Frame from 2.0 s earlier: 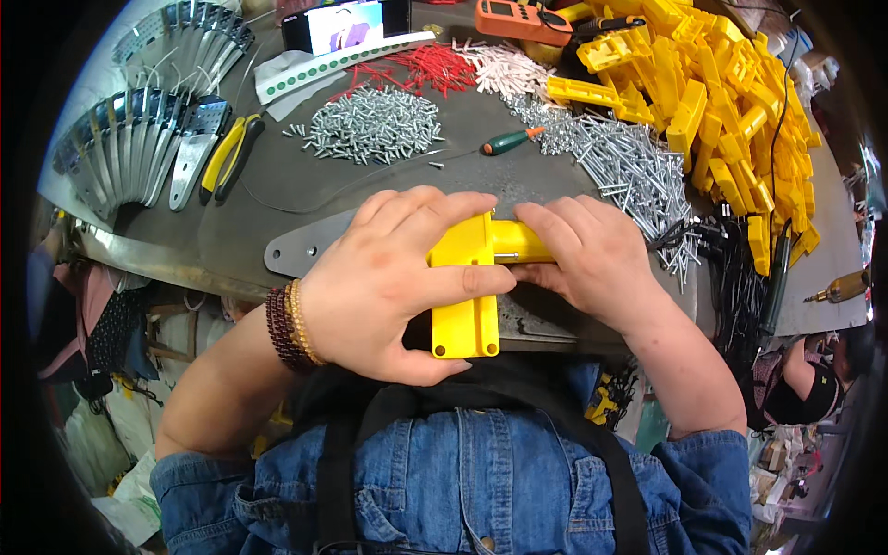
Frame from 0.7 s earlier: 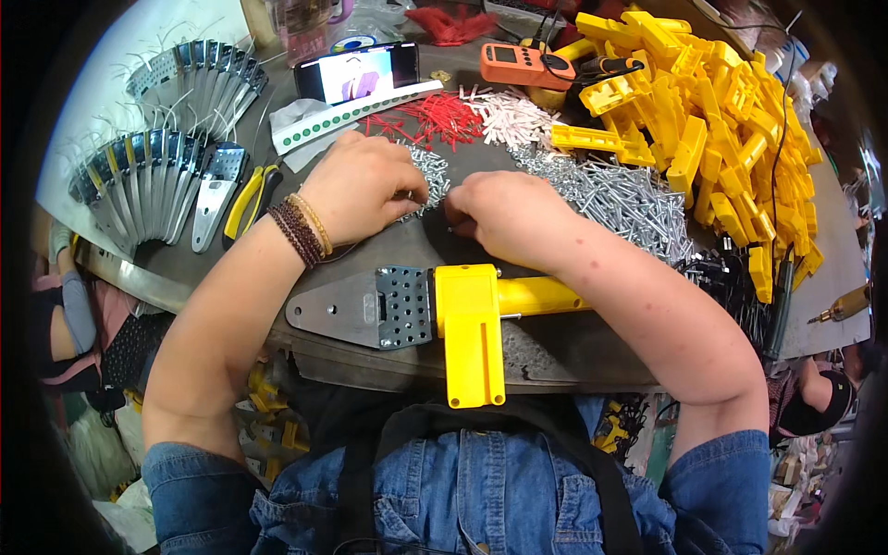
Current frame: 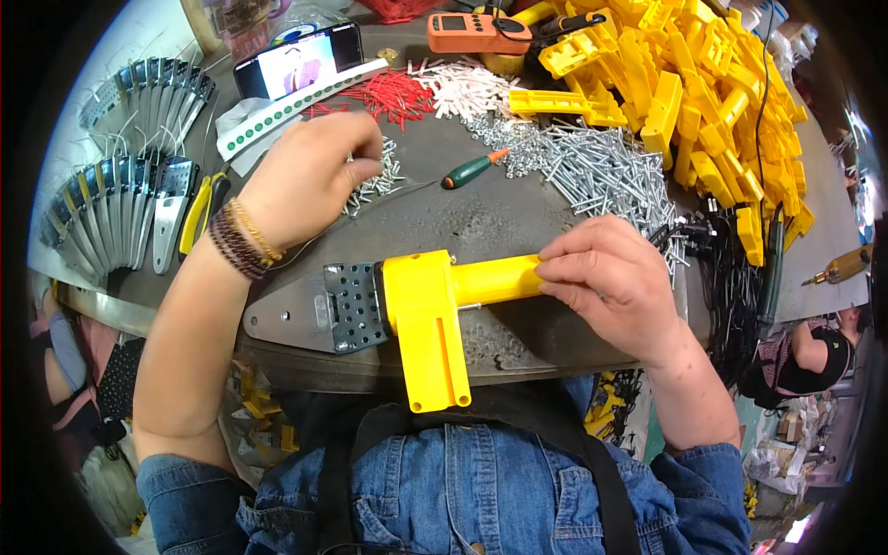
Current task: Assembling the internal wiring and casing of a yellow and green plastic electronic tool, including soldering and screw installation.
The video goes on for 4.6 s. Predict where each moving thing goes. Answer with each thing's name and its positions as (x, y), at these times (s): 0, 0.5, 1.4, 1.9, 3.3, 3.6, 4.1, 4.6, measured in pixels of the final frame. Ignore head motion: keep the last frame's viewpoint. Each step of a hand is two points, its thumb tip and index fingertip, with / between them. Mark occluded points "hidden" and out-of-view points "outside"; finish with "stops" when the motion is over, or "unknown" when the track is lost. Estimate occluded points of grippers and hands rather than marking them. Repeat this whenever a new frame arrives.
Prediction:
yellow welding tool with metal heating plate: (420, 296) (423, 295) (408, 292) (417, 317) (431, 296) (434, 295) (438, 293) (448, 289)
left hand: (376, 180)/(376, 163) (415, 252)/(408, 249) (383, 172)/(391, 164) (535, 252)/(522, 244) (431, 351)/(397, 220) (430, 357)/(394, 216) (416, 370)/(392, 217) (412, 320)/(396, 252)
right hand: (555, 289)/(559, 273) (548, 303)/(555, 285) (543, 303)/(560, 269) (536, 303)/(558, 252) (467, 259)/(453, 236) (491, 272)/(474, 241) (501, 313)/(490, 281) (502, 306)/(494, 250)

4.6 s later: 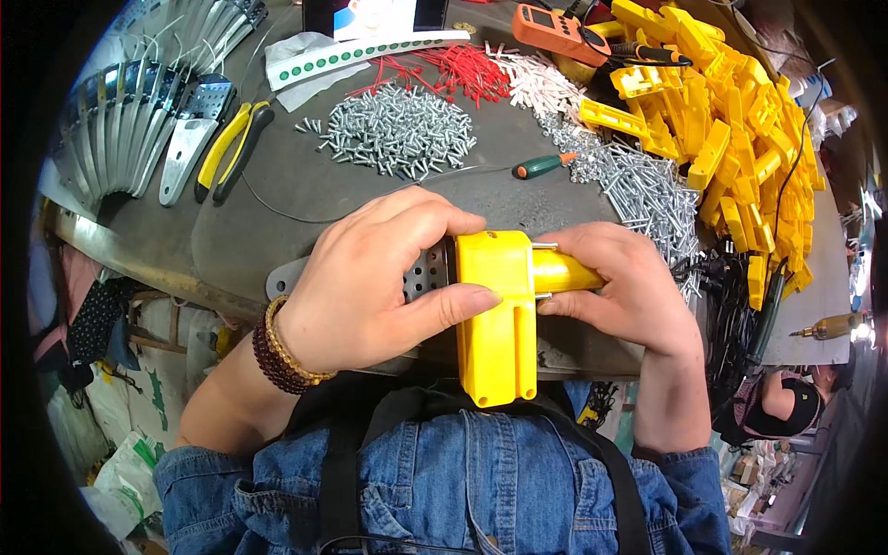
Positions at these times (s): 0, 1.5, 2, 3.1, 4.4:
yellow welding tool with metal heating plate: (494, 280) (492, 318) (516, 279) (514, 278) (501, 298)
dark green corded electric screwdriver: (771, 314) (771, 314) (772, 303) (797, 345) (743, 264)
left hand: (475, 309)/(465, 232) (538, 304)/(585, 206) (526, 286)/(548, 241) (519, 288)/(548, 234) (528, 290)/(552, 247)
right hand: (549, 306)/(552, 249) (573, 262)/(580, 261) (750, 313)/(768, 315) (805, 317)/(789, 306) (708, 343)/(711, 236)

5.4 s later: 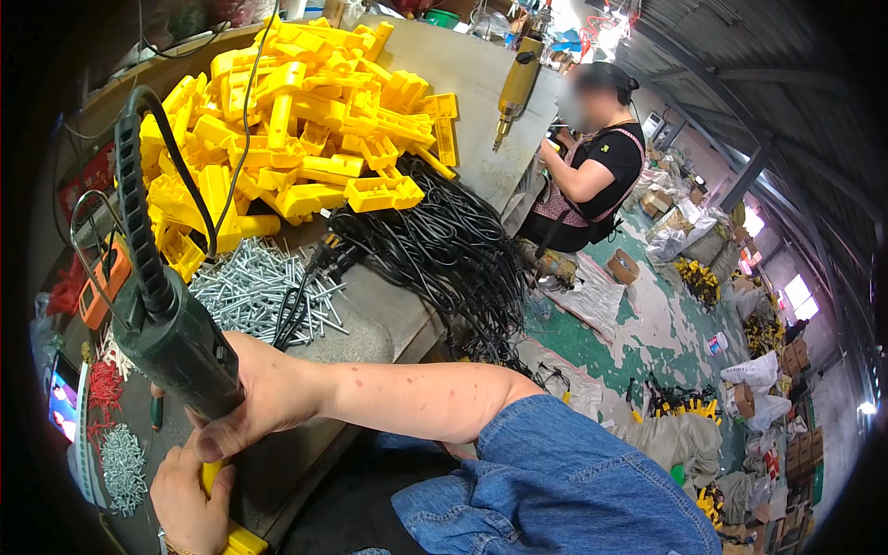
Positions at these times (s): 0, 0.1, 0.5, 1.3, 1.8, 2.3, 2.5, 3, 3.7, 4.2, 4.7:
yellow welding tool with metal heating plate: (219, 506) (219, 506) (223, 516) (213, 500) (216, 501) (218, 499) (219, 497) (214, 494) (231, 478) (222, 474) (218, 466)
dark green corded electric screwdriver: (190, 361) (190, 360) (179, 353) hidden hidden (94, 457) (88, 415) hidden (126, 520) hidden hidden
left hand: (224, 478)/(206, 447) (224, 478)/(207, 447) (224, 482)/(202, 437) (232, 454)/(217, 440) (233, 455)/(223, 457) (239, 463)/(223, 453) (243, 466)/(222, 440) (241, 465)/(218, 442) (209, 442)/(215, 433) (206, 438)/(210, 434) (217, 430)/(220, 431)
right hand: (212, 472)/(166, 388) (213, 471)/(166, 387) (202, 453)/(181, 404) (131, 449)/(110, 370) (135, 466)/(118, 399) (137, 436)/(120, 395) (121, 379)/(97, 370) (113, 388)/(114, 389) unknown

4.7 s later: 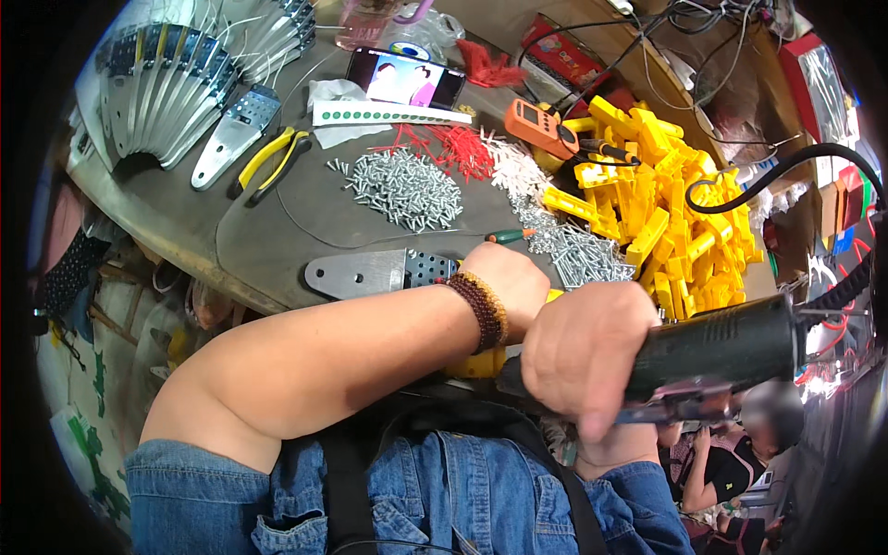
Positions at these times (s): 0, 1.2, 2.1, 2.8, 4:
yellow welding tool with metal heating plate: (479, 312) (484, 342) (440, 311) (425, 312) (472, 346)
dark green corded electric screwdriver: (666, 364) (758, 341) (590, 147) (546, 162) (611, 378)
left hand: (539, 315)/(516, 308) (507, 318)/(498, 289) (429, 296)/(429, 282) (425, 292)/(426, 268) (440, 356)/(473, 305)
right hand: (662, 417)/(597, 419) (742, 419)/(715, 377) (579, 166)/(545, 133) (536, 201)/(502, 157) (659, 385)/(650, 358)

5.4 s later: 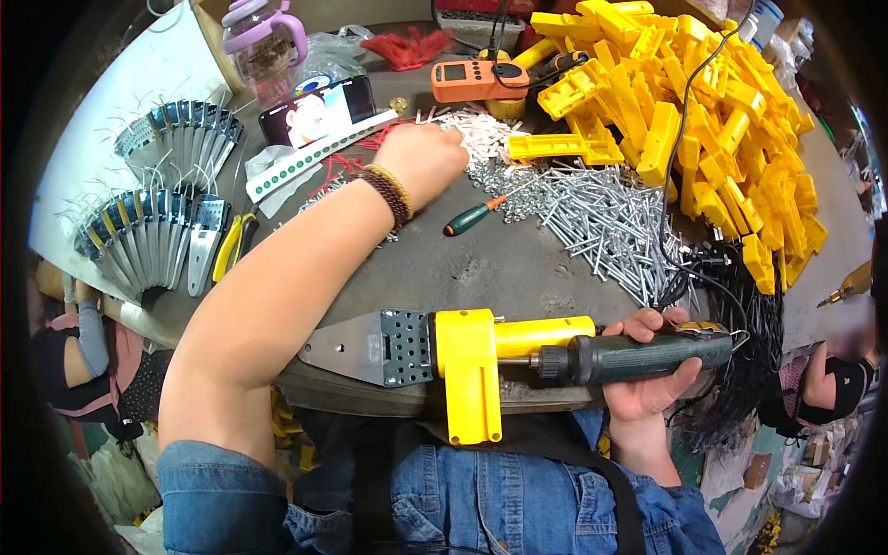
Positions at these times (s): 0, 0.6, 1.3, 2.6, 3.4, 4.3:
yellow welding tool with metal heating plate: (466, 351) (480, 348) (482, 347) (475, 369) (471, 368) (490, 377)
dark green corded electric screwdriver: (638, 357) (638, 351) (642, 353) (674, 365) (648, 325) (643, 315)
left hand: (447, 164)/(443, 164) (399, 357)/(397, 348) (419, 376)/(410, 361) (427, 388)/(417, 357) (429, 387)/(413, 341) (432, 393)/(452, 335)
right hand: (697, 371)/(681, 315) (707, 371)/(690, 306) (708, 374)/(696, 319) (738, 399)/(742, 340) (717, 329)/(702, 295) (704, 320)/(696, 286)

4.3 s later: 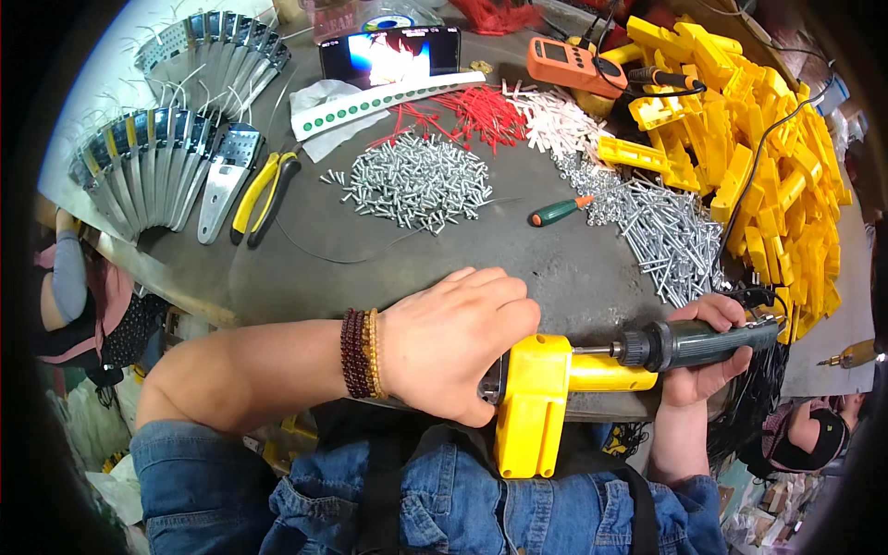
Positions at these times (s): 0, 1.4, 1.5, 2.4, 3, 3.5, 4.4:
yellow welding tool with metal heating plate: (536, 377) (544, 371) (550, 371) (561, 389) (522, 384) (505, 353) (531, 359)
dark green corded electric screwdriver: (694, 343) (690, 329) (697, 330) (692, 323) (685, 322) (691, 327) (698, 336)
left hand: (487, 393)/(523, 334) (478, 399)/(517, 318) (481, 397)/(512, 322) (488, 393)/(512, 337) (476, 394)/(510, 332) (550, 166)/(545, 161) (472, 329)/(475, 319)
right hand: (748, 359)/(742, 325) (745, 340)/(738, 287) (747, 340)/(740, 287) (739, 332)/(735, 296) (742, 340)/(739, 281) (743, 352)/(739, 288) (752, 364)/(749, 304)

